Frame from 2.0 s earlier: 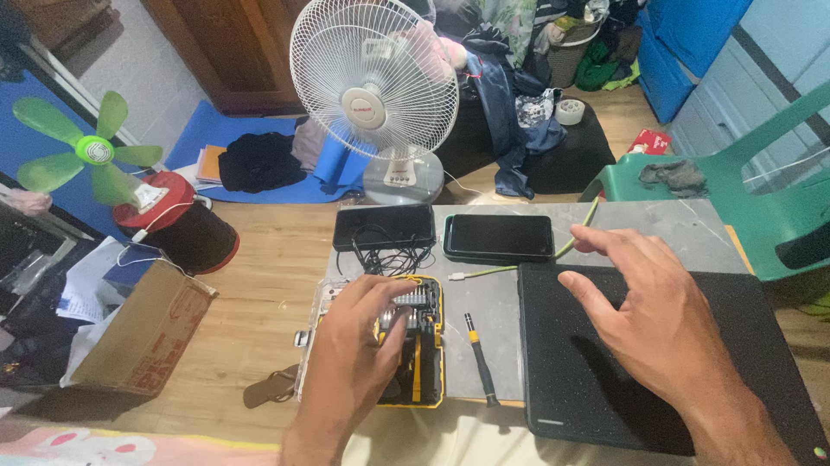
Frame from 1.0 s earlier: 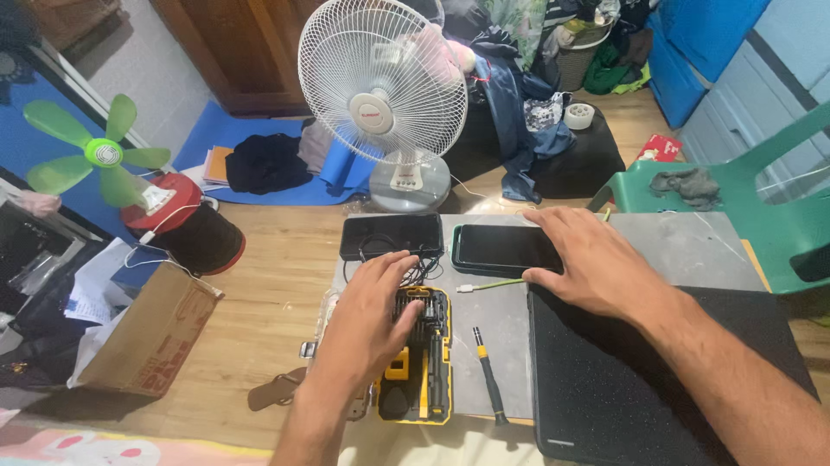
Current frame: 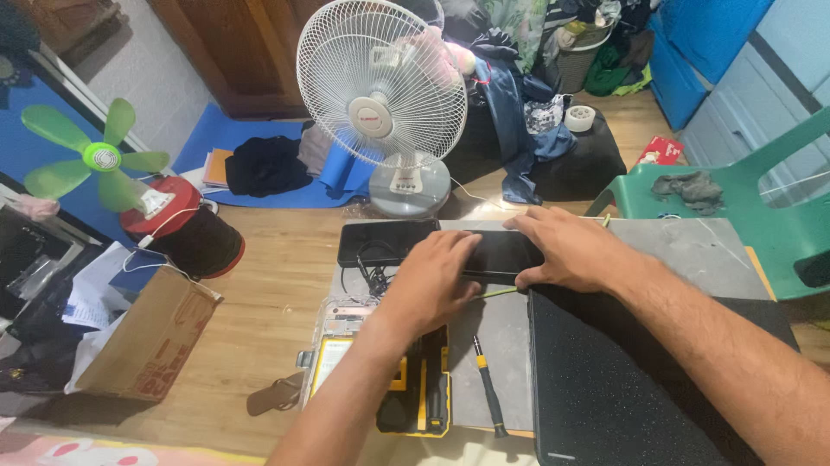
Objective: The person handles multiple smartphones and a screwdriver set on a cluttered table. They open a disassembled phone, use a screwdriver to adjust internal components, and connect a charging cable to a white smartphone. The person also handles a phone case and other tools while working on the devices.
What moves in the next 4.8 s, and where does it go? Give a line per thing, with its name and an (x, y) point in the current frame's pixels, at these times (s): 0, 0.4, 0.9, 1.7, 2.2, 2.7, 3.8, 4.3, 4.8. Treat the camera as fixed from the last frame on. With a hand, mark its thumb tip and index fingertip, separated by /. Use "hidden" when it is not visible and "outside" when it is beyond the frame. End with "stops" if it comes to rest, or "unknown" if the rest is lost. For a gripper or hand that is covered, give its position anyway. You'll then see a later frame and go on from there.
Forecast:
black smartphone: (503, 251) (509, 250) (511, 250) (505, 263) (505, 269) (503, 264) (504, 281) (516, 284) (563, 293)
left hand: (477, 291)/(476, 235) (492, 289)/(496, 220) (497, 287)/(487, 233) (491, 300)/(483, 234) (489, 306)/(487, 237) (491, 310)/(485, 239) (489, 294)/(477, 280) (471, 290)/(540, 311) (533, 335)/(542, 330)
right hand: (519, 285)/(506, 220) (518, 286)/(499, 216) (515, 289)/(496, 217) (507, 296)/(490, 227) (509, 308)/(487, 229) (510, 311)/(489, 227) (521, 277)/(505, 220) (535, 281)/(519, 254) (574, 277)/(565, 237)

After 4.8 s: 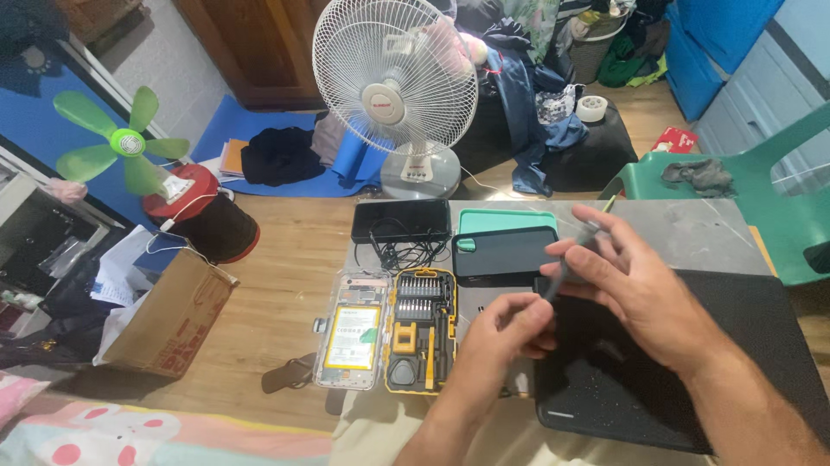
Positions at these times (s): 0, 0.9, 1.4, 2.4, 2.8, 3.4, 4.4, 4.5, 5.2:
black smartphone: (568, 259) (602, 262) (667, 211) (640, 220) (616, 231) (571, 229) (592, 235) (603, 235) (610, 239)
black phone case: (504, 252) (516, 254) (562, 226) (628, 243) (607, 254) stops
left hand: (539, 303)/(549, 302) (511, 300)/(500, 210) (540, 273)/(525, 209) (608, 274)/(592, 178) (552, 289)/(526, 205) (521, 285)/(501, 205) (554, 270)/(544, 197) (555, 267)/(543, 197) (433, 301)/(428, 244)
right hand: (580, 248)/(572, 214) (605, 305)/(608, 235) (664, 252)/(699, 200) (647, 257)/(656, 204) (621, 265)/(629, 211) (582, 264)/(585, 208) (605, 269)/(602, 213) (610, 264)/(606, 209) (620, 305)/(623, 240)

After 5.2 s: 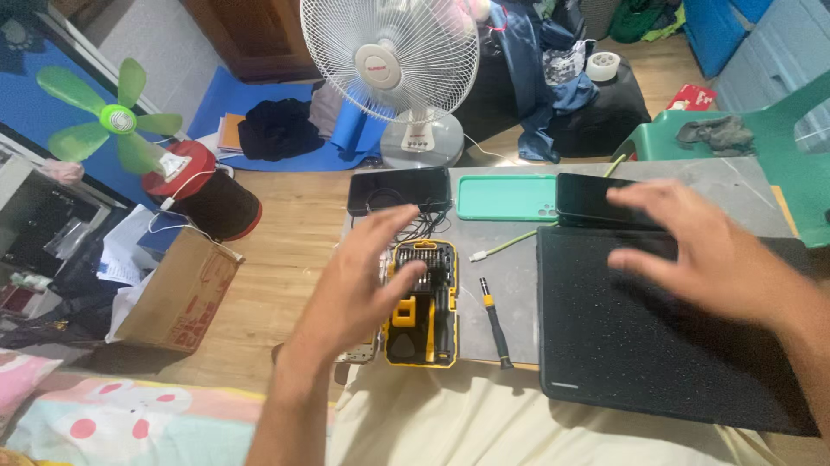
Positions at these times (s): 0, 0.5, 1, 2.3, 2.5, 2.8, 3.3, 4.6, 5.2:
disassembled phone with exposed battery: (361, 347) (361, 347) (361, 347) (361, 347) (361, 347) (361, 347) (331, 308) (324, 282) (347, 278)
left hand: (420, 268)/(413, 209) (508, 366)/(518, 320) (479, 350)/(484, 301) (303, 311)/(299, 283) (307, 320)/(299, 286) (374, 362)/(302, 306) (359, 350)/(302, 305) (365, 328)/(286, 285) (385, 333)/(311, 284)
right hand: (613, 265)/(618, 198) (605, 257)/(607, 194) (607, 221)/(598, 174) (442, 303)/(445, 277) (436, 316)/(438, 287) (412, 354)/(416, 318) (398, 359)/(405, 323) (381, 270)/(365, 269) (403, 265)/(385, 264)

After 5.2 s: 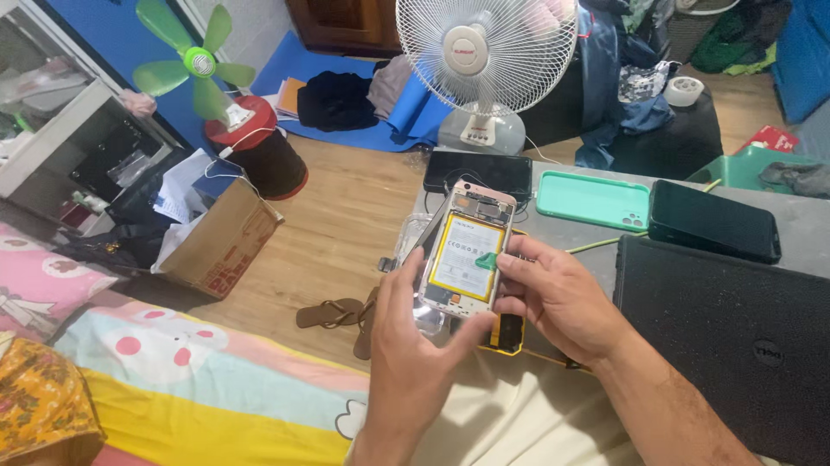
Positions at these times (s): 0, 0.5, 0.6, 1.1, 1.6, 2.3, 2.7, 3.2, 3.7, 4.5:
disassembled phone with exposed battery: (468, 251) (483, 248) (484, 244) (501, 238) (548, 258) (563, 256) (587, 258) (608, 260) (632, 271) (584, 257)
left hand: (487, 316)/(416, 251) (442, 237)/(444, 205) (447, 230)/(453, 209) (461, 228)/(473, 219) (505, 241)/(521, 225) (525, 237)/(553, 223) (552, 248)/(573, 230) (561, 237)/(630, 237) (575, 251)/(642, 252) (537, 239)/(601, 245)
right hand: (506, 253)/(480, 249) (521, 249)/(496, 245) (522, 246)/(499, 245) (543, 237)/(518, 233) (579, 235)/(588, 270) (608, 247)/(597, 273) (628, 257)/(608, 269) (642, 270)/(624, 265) (642, 262)/(639, 236) (612, 251)/(614, 243)

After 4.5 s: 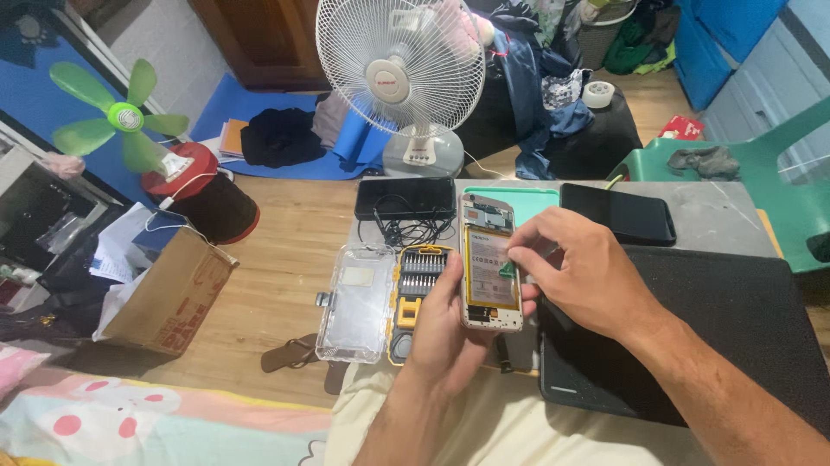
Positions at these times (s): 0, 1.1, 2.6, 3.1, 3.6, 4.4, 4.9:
disassembled phone with exposed battery: (490, 263) (330, 271) (498, 300) (507, 305) stops
black and yellow screwdriver: (503, 349) (498, 318) (536, 280) (531, 282) (515, 277) (504, 289) (499, 288)
left hand: (450, 253)/(507, 249) (295, 275)/(349, 252) (491, 295)/(480, 265) (504, 302)/(477, 270) (436, 280)/(431, 261) (412, 263)/(420, 261) (410, 278)/(426, 272)
right hand: (514, 253)/(517, 246) (494, 304)/(509, 292) (524, 268)/(532, 265) (518, 277)/(526, 272) (512, 285)/(505, 273) (497, 291)/(498, 282) (498, 293)/(502, 283)

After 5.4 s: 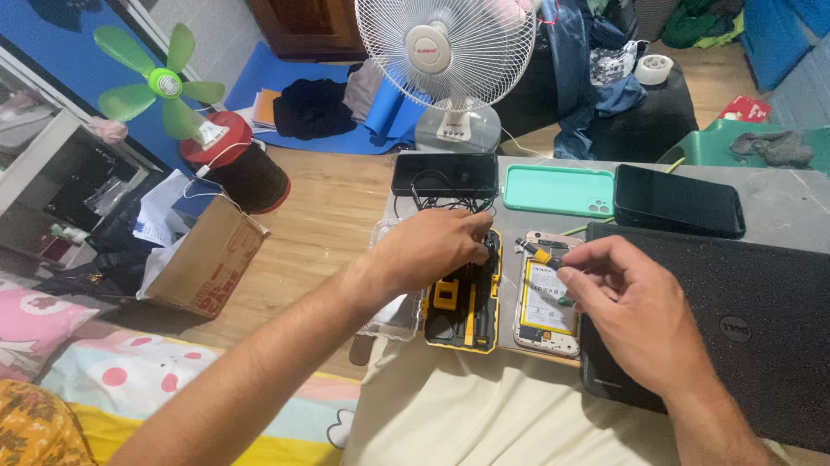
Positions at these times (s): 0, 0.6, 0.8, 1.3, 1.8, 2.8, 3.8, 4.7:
black and yellow screwdriver: (565, 269) (589, 263) (588, 264) (554, 263) (531, 262) (523, 258) (507, 260) (516, 264)
left hand: (464, 260)/(476, 262) (478, 260)/(497, 262) (481, 261)/(495, 263) (484, 247)/(475, 247) (436, 250)/(441, 246) (434, 271)/(430, 266) (440, 275)/(434, 262) (445, 281)/(440, 265)
right hand: (564, 276)/(568, 267) (593, 266)/(594, 260) (595, 269)/(596, 262) (555, 267)/(554, 258) (530, 267)/(531, 248) (492, 267)/(501, 260) (477, 270)/(484, 267) (490, 279)/(492, 270)

